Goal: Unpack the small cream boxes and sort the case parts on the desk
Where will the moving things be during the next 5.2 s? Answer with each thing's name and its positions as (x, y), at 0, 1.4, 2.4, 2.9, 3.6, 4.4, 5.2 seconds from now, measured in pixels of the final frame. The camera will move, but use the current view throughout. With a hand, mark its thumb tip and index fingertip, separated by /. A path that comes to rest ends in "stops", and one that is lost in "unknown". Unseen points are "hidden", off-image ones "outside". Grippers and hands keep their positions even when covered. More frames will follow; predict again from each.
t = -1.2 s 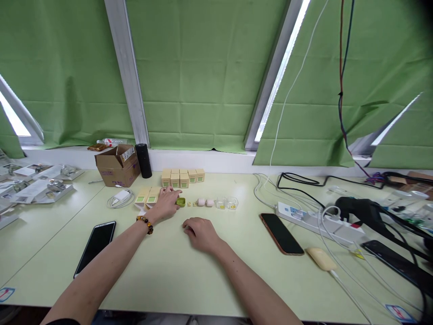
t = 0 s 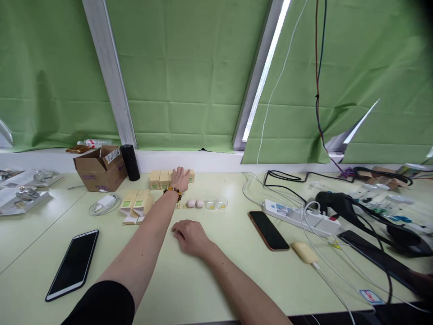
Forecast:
small cream cardboard box: (190, 175) (177, 218) (177, 225) (177, 225) (177, 224) (182, 221) (182, 221)
left hand: (188, 183)/(190, 171) (172, 205)/(167, 205) (174, 224)/(170, 210) (172, 234)/(175, 209) (166, 234)/(173, 211) (163, 231)/(168, 213) (177, 233)/(180, 214)
right hand: (178, 235)/(173, 234) (187, 224)/(188, 201) (188, 233)/(179, 213) (179, 239)/(179, 211) (186, 231)/(186, 206) (192, 229)/(188, 210) (176, 230)/(182, 213)

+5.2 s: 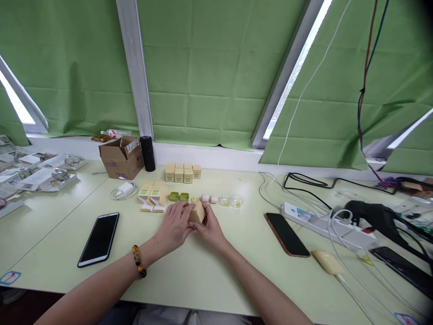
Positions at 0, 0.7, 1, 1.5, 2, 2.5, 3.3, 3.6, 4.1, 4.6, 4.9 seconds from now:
green case cap with white insert: hidden hidden hidden hidden hidden hidden (191, 212) (193, 213) (197, 215) (198, 214) (205, 207)
left hand: (191, 224)/(195, 206) (190, 221)/(196, 207) (192, 223)/(196, 211) (193, 224)/(197, 215) (186, 223)/(193, 210) (189, 219)/(193, 205) (186, 219)/(190, 199) (188, 221)/(191, 200) (193, 224)/(199, 206) (189, 221)/(196, 203) (186, 219)/(190, 199)
right hand: (191, 221)/(197, 206) (198, 217)/(199, 203) (199, 220)/(199, 202) (199, 224)/(197, 202) (204, 213)/(207, 199) (212, 206)/(215, 197) (206, 225)/(201, 230) (209, 220)/(203, 218) (201, 216)/(199, 217) (203, 212)/(203, 216) (211, 205)/(210, 208)

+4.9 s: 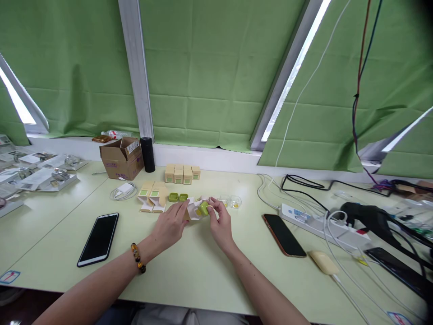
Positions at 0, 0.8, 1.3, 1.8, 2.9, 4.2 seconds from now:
small cream cardboard box: (191, 211) (189, 213) (183, 204) (179, 199) (199, 208) (197, 207)
green case cap with white insert: (204, 208) (214, 206) (202, 215) (201, 215) hidden hidden
clear plastic case shell: (200, 211) (209, 207) (200, 221) (199, 221) hidden hidden
left hand: (185, 219)/(190, 200) (184, 219)/(185, 200) (177, 202)/(176, 194) (172, 197)/(182, 193) (183, 210)/(186, 199) (189, 218)/(185, 204)
right hand: (210, 206)/(209, 209) (221, 202)/(220, 206) (207, 212)/(203, 214) (206, 211)/(202, 213) (203, 212)/(204, 205) (198, 214)/(202, 203)

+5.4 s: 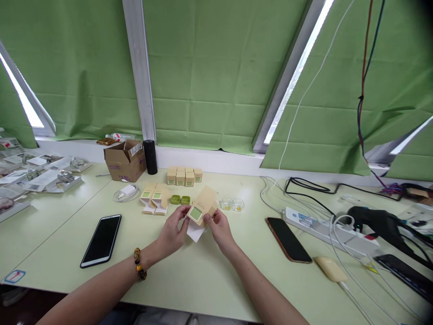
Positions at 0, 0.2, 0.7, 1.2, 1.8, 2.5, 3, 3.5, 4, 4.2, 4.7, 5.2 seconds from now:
small cream cardboard box: (200, 210) (198, 211) (201, 213) (204, 217) (195, 207) (199, 222) (201, 228) (187, 200) (191, 200) (209, 183) (228, 184) (231, 186)
left hand: (190, 219)/(192, 208) (193, 223)/(191, 208) (194, 224)/(190, 203) (194, 220)/(183, 228) (186, 211)/(180, 220) (181, 215)/(185, 216) (179, 218)/(186, 222) (182, 207)/(174, 209) (186, 209)/(184, 207) (185, 207)/(185, 206) (187, 210)/(187, 211) (187, 211)/(187, 212)
right hand: (205, 213)/(202, 209) (203, 215)/(200, 209) (203, 212)/(204, 207) (204, 213)/(204, 212) (204, 214)/(202, 213) (204, 218)/(206, 203) (205, 218)/(208, 202) (207, 214)/(207, 204) (207, 212)/(206, 211) (224, 192)/(223, 192) (238, 187)/(240, 186) (241, 189)/(240, 188)

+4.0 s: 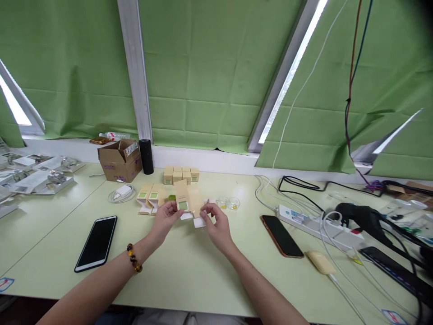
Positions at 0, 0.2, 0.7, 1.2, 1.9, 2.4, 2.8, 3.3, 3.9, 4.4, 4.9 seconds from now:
small cream cardboard box: (189, 200) (206, 183) (224, 184) (227, 185) stops
green case cap with white insert: hidden (202, 217) (202, 217) (202, 217) (201, 218) (194, 209) (189, 211) (189, 211) (190, 216) (181, 210) (176, 206)
clear plastic case shell: hidden (201, 223) (201, 223) (201, 223) (200, 223) (189, 211) (185, 217) (189, 217) (194, 217) (192, 215) (197, 212)
left hand: (184, 209)/(181, 207) (183, 207)/(182, 206) (184, 210)/(184, 211) (184, 210)/(184, 212) (182, 211)/(183, 210) (185, 218)/(186, 203) (189, 220)/(188, 205) (191, 219)/(187, 203) (188, 215)/(190, 209) (178, 203)/(181, 203) (174, 202)/(178, 205)
right hand: (204, 211)/(203, 211) (220, 191)/(220, 191) (234, 186)/(236, 185) (237, 188)/(236, 187) (200, 227)/(202, 208) (193, 214)/(192, 208) (195, 217)/(193, 212) (190, 223)/(193, 206) (192, 226)/(191, 209) (191, 224)/(193, 207) (196, 220)/(200, 205)

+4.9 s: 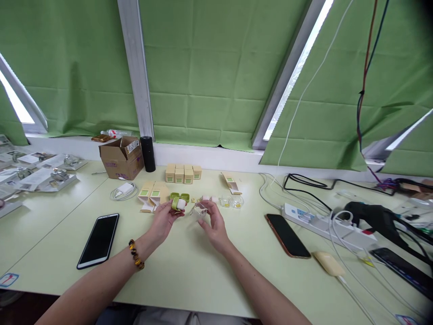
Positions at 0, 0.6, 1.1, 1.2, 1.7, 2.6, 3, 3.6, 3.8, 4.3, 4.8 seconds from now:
green case cap with white insert: (178, 204) (179, 206) (180, 206) (180, 206) (180, 206) (181, 208) (181, 207) (181, 207) (181, 207) (182, 207) (184, 210)
clear plastic case shell: (200, 210) (213, 213) (213, 203) (213, 202) (211, 202) (227, 216) (231, 218) (239, 210) stops
left hand: (176, 200)/(179, 203) (177, 203)/(180, 205) (178, 203)/(181, 204) (177, 203)/(181, 204) (178, 204)/(181, 204) (178, 203)/(182, 206) (177, 203)/(182, 206) (178, 202)/(181, 205) (178, 202)/(182, 205) (178, 203)/(182, 205) (183, 207)/(188, 206)
right hand: (198, 219)/(202, 203) (217, 208)/(212, 210) (220, 202)/(212, 203) (221, 201)/(211, 201) (218, 198)/(213, 203) (237, 226)/(230, 226) (237, 224)/(233, 222) (245, 214)/(241, 214) (246, 214)/(241, 214) (240, 212)/(237, 204) (185, 218)/(188, 203)

